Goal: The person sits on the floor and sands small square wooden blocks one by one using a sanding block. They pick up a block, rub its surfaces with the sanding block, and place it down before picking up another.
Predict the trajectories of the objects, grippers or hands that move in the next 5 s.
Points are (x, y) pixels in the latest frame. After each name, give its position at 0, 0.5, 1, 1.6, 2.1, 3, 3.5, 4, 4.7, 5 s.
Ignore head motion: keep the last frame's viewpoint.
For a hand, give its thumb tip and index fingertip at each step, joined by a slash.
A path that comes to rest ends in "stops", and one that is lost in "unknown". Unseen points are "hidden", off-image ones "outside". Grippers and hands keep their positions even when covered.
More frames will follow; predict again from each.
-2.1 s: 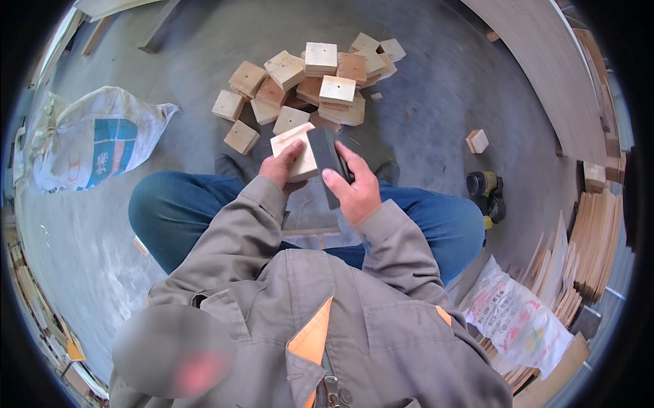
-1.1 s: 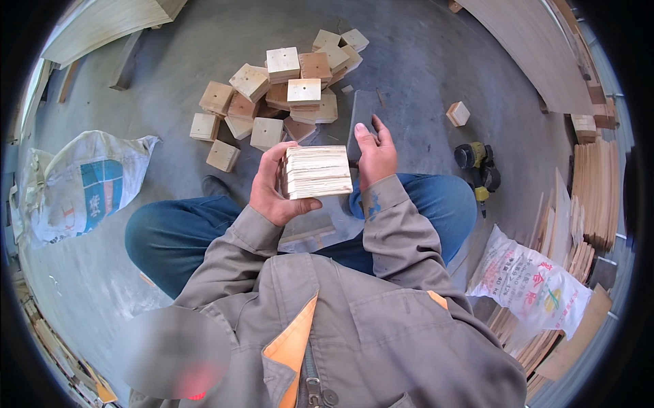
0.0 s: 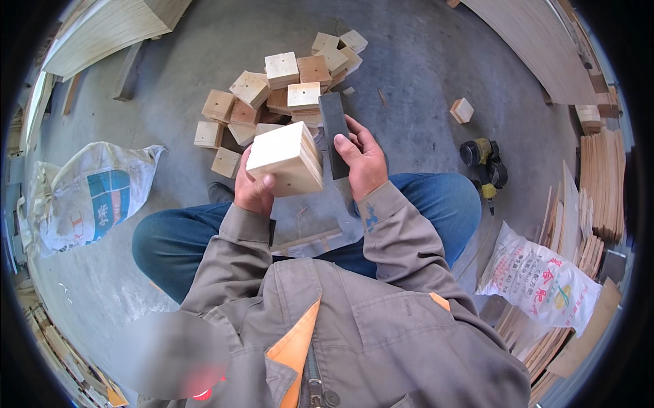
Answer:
dark gray sanding block: (334, 133) (308, 152) (331, 143) (323, 137) (332, 136) (314, 147) (327, 147) (315, 129) (308, 187) (314, 133)
pale layered wooden block: (285, 160) (272, 160) (284, 165) (287, 169) (294, 179) (281, 160) (278, 157) (296, 168) (277, 162) (289, 164)
left hand: (270, 176)/(268, 136) (250, 153)/(265, 143) (261, 167)/(280, 142) (266, 167)/(290, 153) (278, 189)/(294, 158) (257, 155)/(276, 146) (259, 152)/(274, 146) (277, 161)/(296, 155) (261, 158)/(281, 149) (270, 159)/(290, 151)
right hand: (337, 137)/(341, 118) (309, 162)/(316, 133) (326, 147)/(343, 130) (320, 148)/(335, 121) (342, 134)/(336, 124) (318, 154)/(319, 129) (324, 162)/(340, 127) (313, 142)/(325, 112) (307, 206)/(314, 166) (313, 144)/(326, 114)

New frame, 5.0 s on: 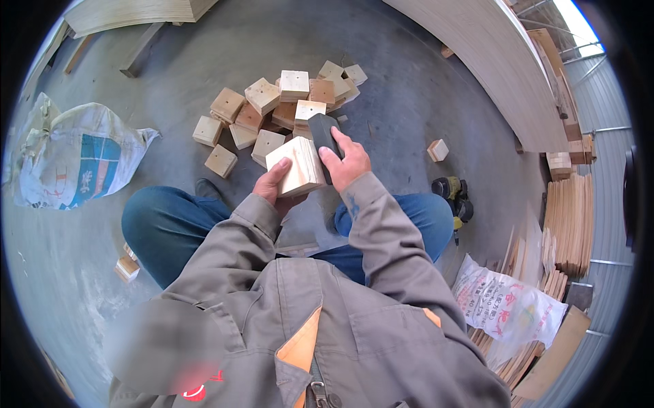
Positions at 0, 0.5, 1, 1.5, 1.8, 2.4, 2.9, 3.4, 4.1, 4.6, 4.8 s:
dark gray sanding block: (325, 143) (322, 150) (320, 165) (318, 169) (321, 171) (318, 181) (318, 178) (319, 172) (349, 154) stops
left hand: (283, 157)/(298, 156) (286, 159)/(300, 161) (290, 163)/(298, 167) (290, 161)/(295, 166) (290, 163)/(295, 167) (284, 158)/(292, 162) (285, 159)/(292, 162) (287, 162)/(291, 165) (278, 159)/(298, 155) (296, 173)/(296, 153) (301, 172)/(292, 146)
right hand: (324, 151)/(337, 130) (321, 162)/(333, 135) (318, 170)/(331, 145) (318, 174)/(327, 150) (319, 179)/(330, 153) (317, 192)/(329, 164) (319, 187)/(328, 161) (319, 179)/(326, 158) (351, 153)/(358, 144) (354, 155)/(356, 142) (357, 153)/(360, 143)

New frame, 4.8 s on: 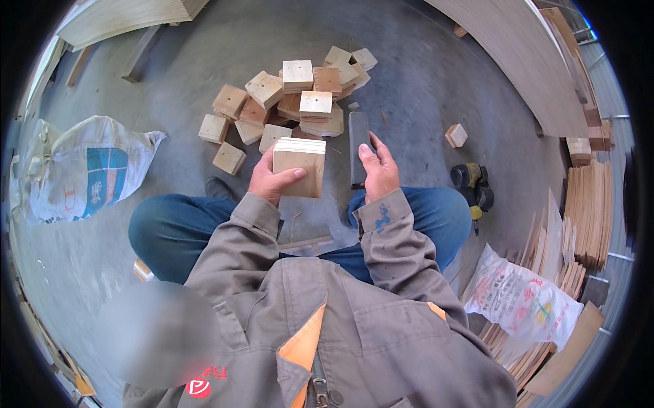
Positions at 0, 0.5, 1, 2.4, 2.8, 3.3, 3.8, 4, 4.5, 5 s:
dark gray sanding block: (359, 147) (349, 160) (361, 154) (359, 167) (349, 172) (338, 161) (334, 154) (332, 155) (328, 154) (333, 145)
pale layered wooden block: (298, 167) (295, 167) (289, 146) (172, 239) (166, 244) hidden hidden hidden hidden hidden
knotty square wooden block: (265, 89) (265, 89) (265, 89) (265, 89) (265, 89) (265, 89) (265, 89) (265, 89) (263, 91) (262, 114)
left hand: (303, 172)/(294, 142) (302, 170)/(276, 147) (295, 154)/(256, 133) (165, 241)/(168, 243) (165, 243)/(167, 241) (126, 216)/(123, 216) (209, 88)/(187, 54) (253, 104)/(228, 72) (265, 109)/(243, 83) (247, 103)/(248, 116)
right hand: (363, 146)/(368, 133) (355, 148)/(348, 146) (366, 147)/(358, 147) (358, 162)/(355, 164) (348, 167)/(353, 165) (337, 155)/(341, 152) (336, 151)/(340, 145) (332, 156)/(338, 148) (328, 158)/(338, 150) (331, 147)/(339, 139)

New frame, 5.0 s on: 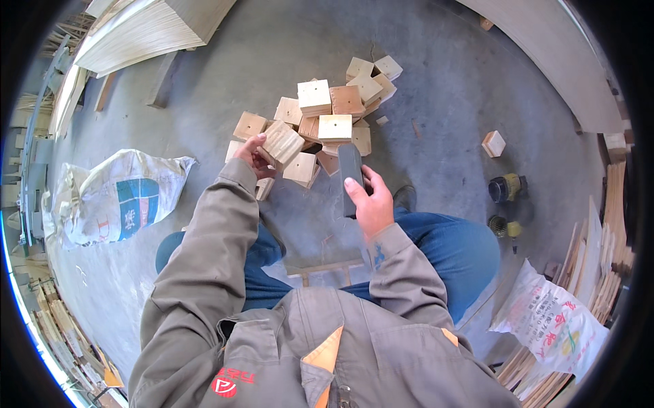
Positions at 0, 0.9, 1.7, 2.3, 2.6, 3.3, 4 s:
dark gray sanding block: (352, 177) (334, 201) (333, 194) (339, 200) (337, 203) (336, 209) (351, 176)
knotty square wooden block: (280, 145) (308, 214) (307, 197) (308, 200) (305, 197) (302, 194) (325, 205)
left hand: (263, 134)/(269, 145) (280, 195)/(291, 186) (296, 198)/(303, 182) (311, 208)/(309, 189) (307, 203)/(305, 187) (307, 202)/(304, 186) (326, 215)/(322, 195)
right hand: (348, 182)/(360, 168) (336, 205)/(337, 185) (334, 202)/(340, 174) (336, 209)/(347, 182) (335, 211)/(346, 186) (332, 222)/(347, 191) (347, 184)/(359, 164)

